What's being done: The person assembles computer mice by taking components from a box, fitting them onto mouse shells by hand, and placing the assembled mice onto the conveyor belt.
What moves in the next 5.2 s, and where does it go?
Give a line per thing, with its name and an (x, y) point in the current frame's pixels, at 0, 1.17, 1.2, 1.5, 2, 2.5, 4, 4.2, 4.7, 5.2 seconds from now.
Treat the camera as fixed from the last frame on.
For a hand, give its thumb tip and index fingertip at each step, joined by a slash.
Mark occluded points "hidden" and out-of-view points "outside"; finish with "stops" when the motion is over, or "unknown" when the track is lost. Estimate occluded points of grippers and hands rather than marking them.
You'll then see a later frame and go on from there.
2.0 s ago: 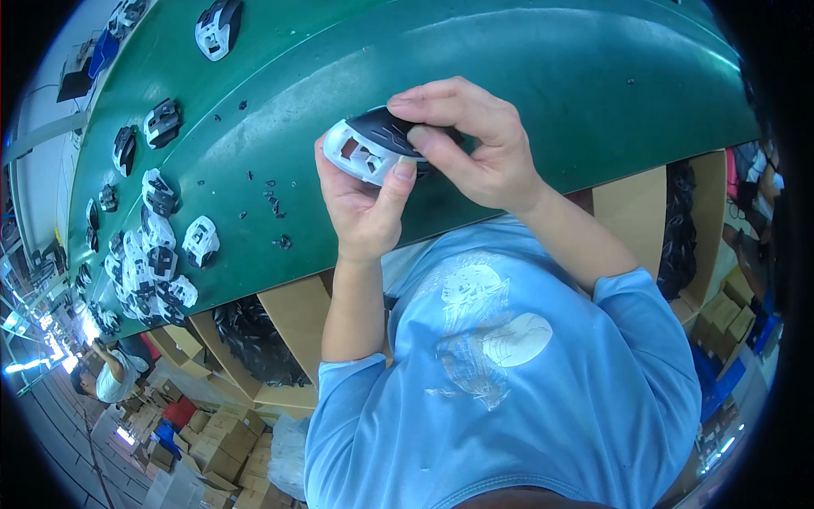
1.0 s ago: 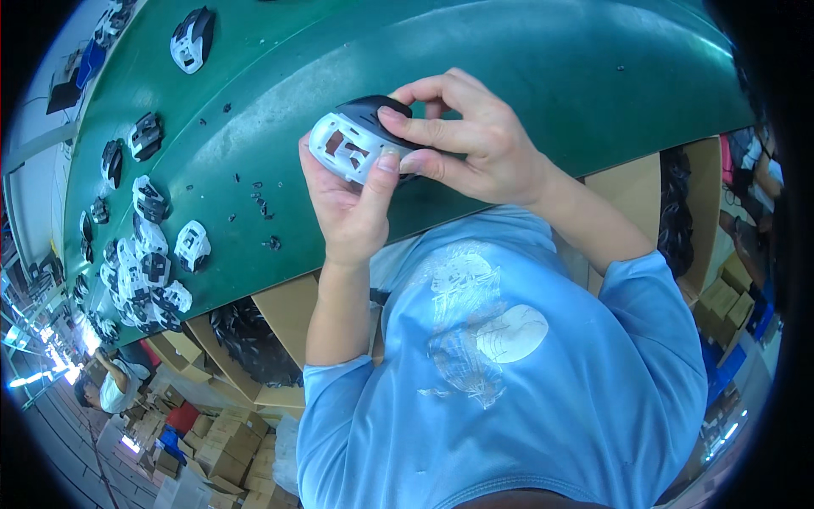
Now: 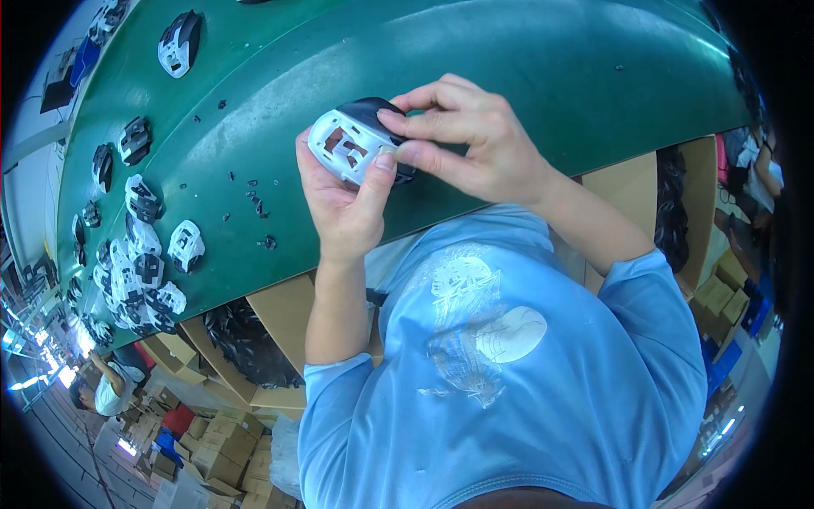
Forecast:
white and black mouse shell: (355, 143) (434, 113) (433, 108) (426, 67) (358, 166) (375, 199) (352, 106) (355, 102) (355, 102) (339, 161)
black curved side panel: hidden hidden hidden hidden hidden hidden hidden hidden (530, 92) (342, 144)
left hand: (386, 151)/(343, 118) (416, 150)/(386, 102) (416, 148)/(386, 100) (245, 299)/(226, 298) (377, 209)/(325, 142) (389, 235)/(340, 166) (252, 336)/(257, 338) (225, 320)/(228, 318) (364, 157)/(332, 86) (367, 166)/(327, 140)
right hand: (406, 157)/(389, 121) (435, 133)/(407, 83) (437, 128)/(408, 80) (438, 96)/(411, 32) (372, 196)/(310, 130) (397, 227)/(365, 147) (353, 142)/(329, 117) (345, 198)/(321, 182) (512, 91)/(510, 49) (342, 161)/(299, 127)

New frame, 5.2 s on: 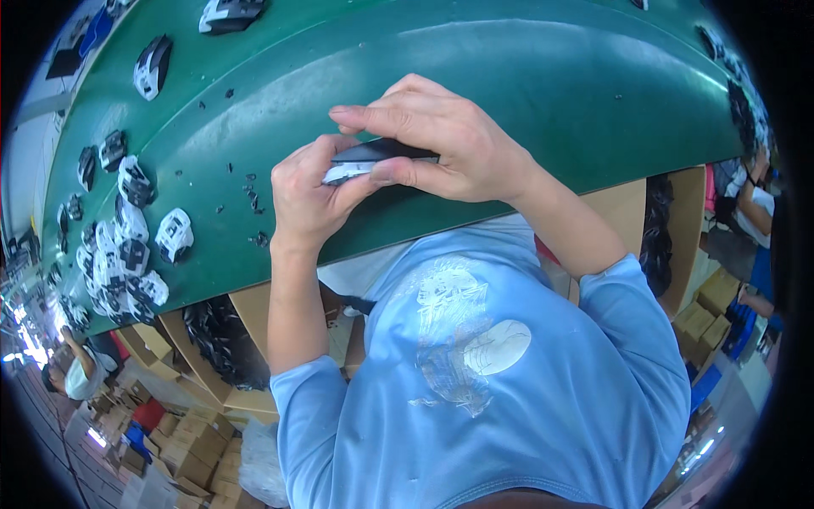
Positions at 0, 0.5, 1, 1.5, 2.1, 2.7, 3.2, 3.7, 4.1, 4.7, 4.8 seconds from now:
white and black mouse shell: (366, 167) (370, 164) (377, 157) (376, 143) (377, 142) (379, 135) (384, 152) outside stops
black curved side panel: (382, 150) (365, 153) (369, 140) hidden hidden hidden (422, 170) hidden hidden hidden hidden
white and black mouse shell: (233, 13) (233, 13) (233, 13) (233, 13) (233, 13) (233, 13) (233, 13) (233, 13) outside (300, 45) (359, 72)
black side panel with holes: hidden hidden hidden hidden hidden hidden hidden hidden hidden (663, 169) (685, 163)
left hand: (393, 176)/(353, 143) (387, 159)/(358, 144) (386, 149)/(364, 139) (371, 141)/(364, 131) (382, 169)/(352, 119) (392, 175)/(358, 113) (406, 199)/(360, 113) outside outside (271, 33)/(272, 20) (335, 68)/(330, 48)
right hand: (377, 167)/(342, 125) (396, 159)/(369, 133) (404, 149)/(380, 128) (403, 136)/(383, 112) (412, 153)/(379, 97) (422, 148)/(391, 89) (438, 175)/(397, 96) (553, 112)/(556, 72) (632, 212)/(635, 208) (667, 182)/(666, 179) (690, 178)/(688, 170)

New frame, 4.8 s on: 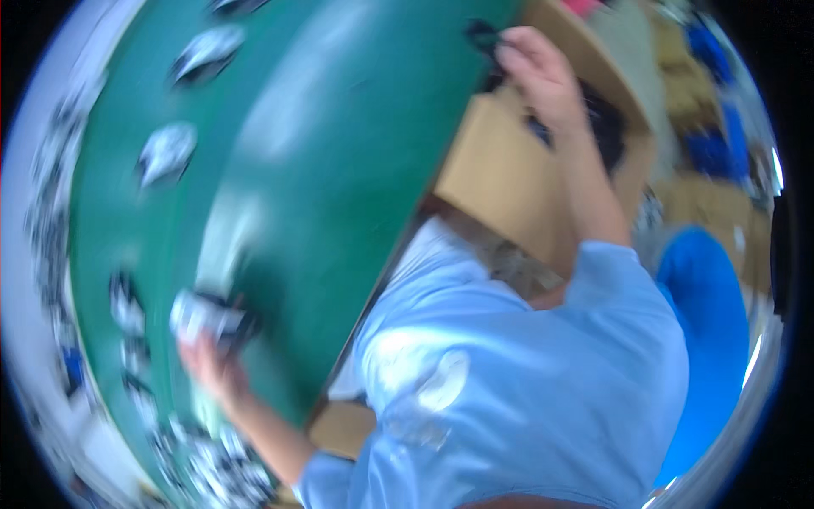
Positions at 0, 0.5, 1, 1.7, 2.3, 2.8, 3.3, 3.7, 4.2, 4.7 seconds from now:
white and black mouse shell: (211, 319) (240, 340) (245, 352) (249, 357) (257, 353) (254, 341) (254, 341) (254, 341) (254, 323) (266, 345)
black side panel with holes: (485, 38) (236, 324) (209, 334) (223, 353) (228, 348) (223, 202) (243, 194) stops
black curved side panel: hidden hidden hidden hidden hidden hidden hidden hidden (287, 265) (237, 299)
left hand: (201, 333)/(191, 308) (227, 353)/(215, 306) (218, 353)/(221, 317) (233, 366)/(237, 313) (223, 344)/(229, 306) (216, 372)/(198, 379) (341, 419)/(346, 424) (311, 464)/(310, 464) (275, 327)/(226, 326) (271, 341)/(246, 316)
right hand: (501, 49)/(494, 43) (243, 298)/(243, 298) (231, 310)/(227, 304) (231, 334)/(229, 332) (247, 310)/(228, 317) (230, 159)/(212, 161) (221, 107)/(209, 105) (233, 307)/(215, 315) (280, 269)/(256, 259) (229, 276)/(206, 280)

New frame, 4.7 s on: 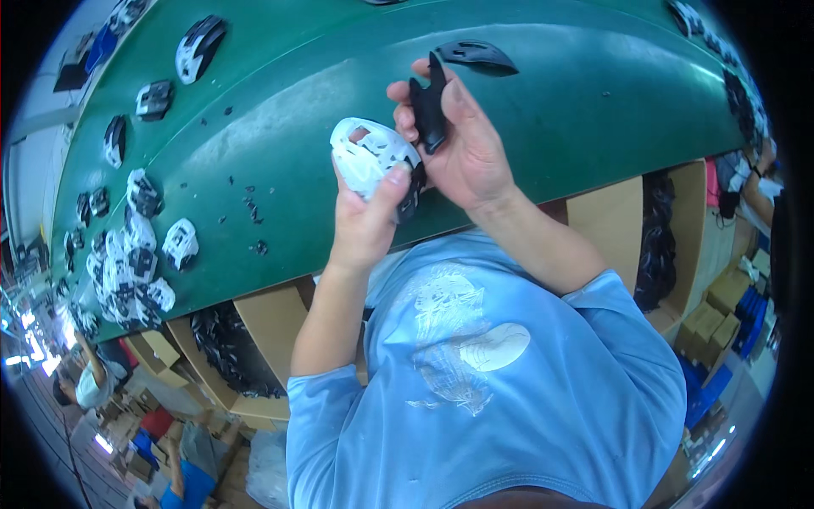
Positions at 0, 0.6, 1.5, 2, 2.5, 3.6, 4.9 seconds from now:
white and black mouse shell: (378, 165) (341, 145) (335, 168) (367, 155) (351, 132) (206, 49) (206, 49)
black curved side panel: (429, 104) (374, 153) (359, 180) hidden hidden hidden hidden
left hand: (392, 166)/(373, 131) (283, 160)/(318, 117) (338, 177)/(321, 127) (378, 174)/(347, 126) (361, 160)/(330, 112) (346, 176)/(306, 156) (383, 175)/(359, 118)
right hand: (459, 85)/(419, 66) (369, 177)/(370, 134) (372, 185)/(369, 103) (401, 174)/(373, 113) (397, 165)/(374, 105) (383, 149)/(359, 111) (417, 114)/(407, 94)

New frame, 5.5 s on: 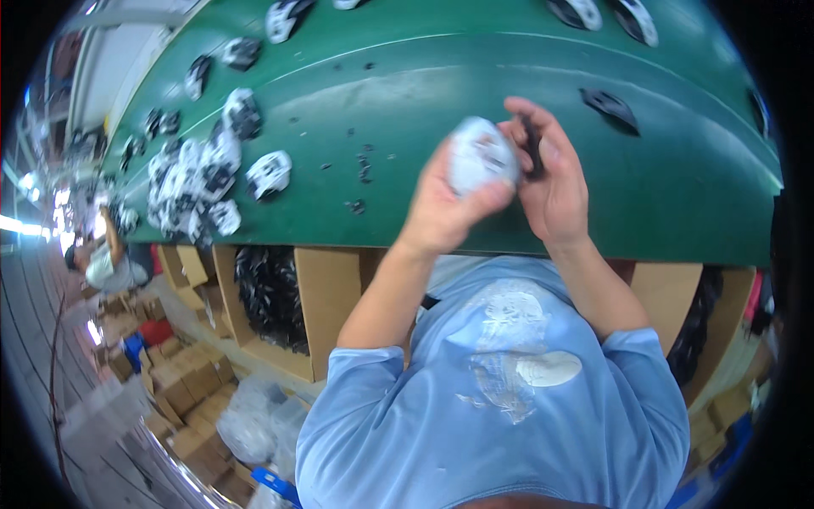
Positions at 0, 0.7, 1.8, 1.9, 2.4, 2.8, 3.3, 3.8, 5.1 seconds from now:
white and black mouse shell: (482, 157) (455, 127) (467, 156) (469, 162) (498, 163) (502, 165) outside hidden outside
black curved side panel: (532, 145) (487, 153) (480, 181) (477, 192) hidden hidden hidden hidden hidden
white and black mouse shell: hidden hidden hidden hidden hidden hidden hidden (527, 164) (561, 147)
left hand: (506, 186)/(497, 129) (395, 120)/(442, 100) (422, 156)/(450, 109) (429, 181)/(456, 105) (481, 193)/(469, 136) (485, 189)/(479, 138) (531, 12)/outside (435, 191)/(421, 158) (488, 203)/(509, 203)
right hand: (543, 140)/(509, 103) (479, 171)/(490, 128) (482, 196)/(491, 126) (485, 192)/(489, 116) (513, 191)/(500, 122) (518, 194)/(508, 128) (625, 163)/(629, 131) (525, 180)/(510, 141) (538, 241)/(521, 227)

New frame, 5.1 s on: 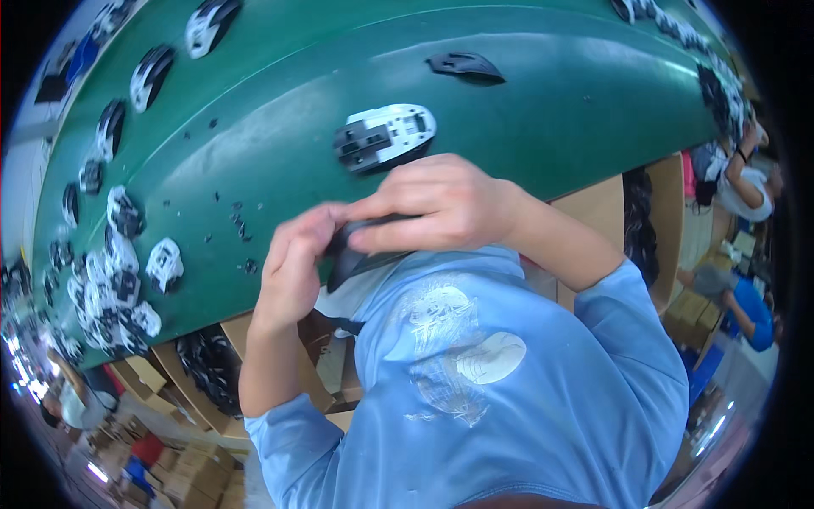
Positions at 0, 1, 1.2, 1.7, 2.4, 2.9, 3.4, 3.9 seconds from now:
white and black mouse shell: (384, 137) (295, 169) (294, 181) (273, 163) (284, 161) (350, 199) (333, 183) (338, 173)
black curved side panel: (354, 252) (431, 106) (369, 110) hidden hidden (411, 209) (397, 132) (349, 164)
left hand: (329, 222)/(354, 212) (273, 185)/(284, 111) (263, 178)/(270, 126) (188, 205)/(237, 139) (201, 167)/(251, 127) (276, 178)/(323, 157) (298, 202)/(301, 157) (295, 188)/(304, 151)
right hand: (392, 236)/(364, 232) (456, 83)/(399, 69) (390, 121)/(361, 92) (395, 130)/(386, 105) (400, 231)/(394, 212) (420, 236)/(416, 206) (399, 137)/(401, 90) (366, 160)/(366, 144)

